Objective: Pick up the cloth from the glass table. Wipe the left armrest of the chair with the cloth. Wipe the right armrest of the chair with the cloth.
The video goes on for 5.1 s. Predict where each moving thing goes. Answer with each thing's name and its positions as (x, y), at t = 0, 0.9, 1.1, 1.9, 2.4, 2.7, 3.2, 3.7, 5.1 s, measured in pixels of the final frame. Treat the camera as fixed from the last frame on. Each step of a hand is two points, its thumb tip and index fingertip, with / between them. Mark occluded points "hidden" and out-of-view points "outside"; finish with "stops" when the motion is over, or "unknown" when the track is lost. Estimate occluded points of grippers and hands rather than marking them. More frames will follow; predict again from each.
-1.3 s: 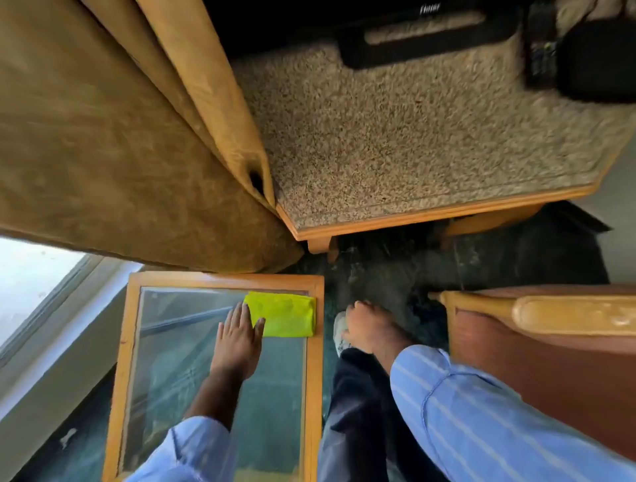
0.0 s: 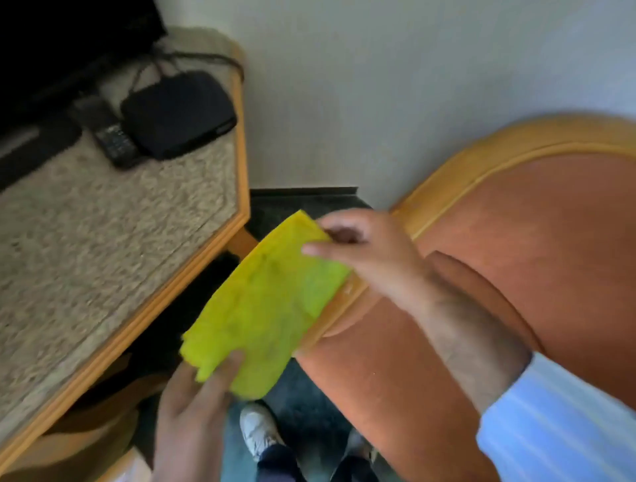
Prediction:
yellow-green folded cloth: (266, 304) (400, 231) (391, 238) (358, 279) (354, 282) (351, 305) (365, 315) outside outside
left hand: (258, 317)/(260, 293) (414, 256)/(408, 209) (411, 250)/(409, 209) (390, 279)/(381, 236) (376, 294)/(375, 252) (384, 298)/(366, 256) (390, 289)/(381, 280) outside outside
right hand: (315, 248)/(314, 234) (435, 168)/(441, 145) (429, 166)/(431, 150) (437, 166)/(435, 150) (439, 169)/(435, 156) (438, 180)/(457, 153) (341, 338)/(351, 332) outside outside

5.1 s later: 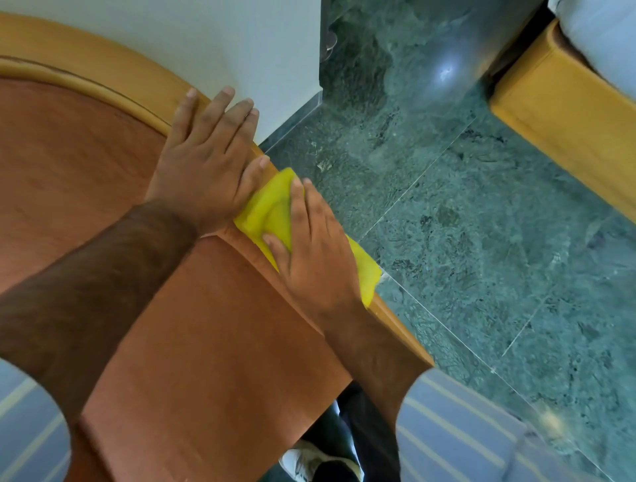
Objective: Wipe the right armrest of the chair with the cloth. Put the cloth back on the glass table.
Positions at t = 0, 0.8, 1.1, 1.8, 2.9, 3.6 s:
yellow-green folded cloth: (308, 241) (355, 295) (307, 239) (350, 307) outside outside
left hand: (261, 153)/(244, 107) (262, 152)/(241, 105) (261, 153)/(241, 107) (326, 275)/(274, 265) outside outside
right hand: (270, 231)/(301, 187) (301, 273)/(332, 233) (265, 234)/(298, 187) (352, 310)/(372, 293) outside outside

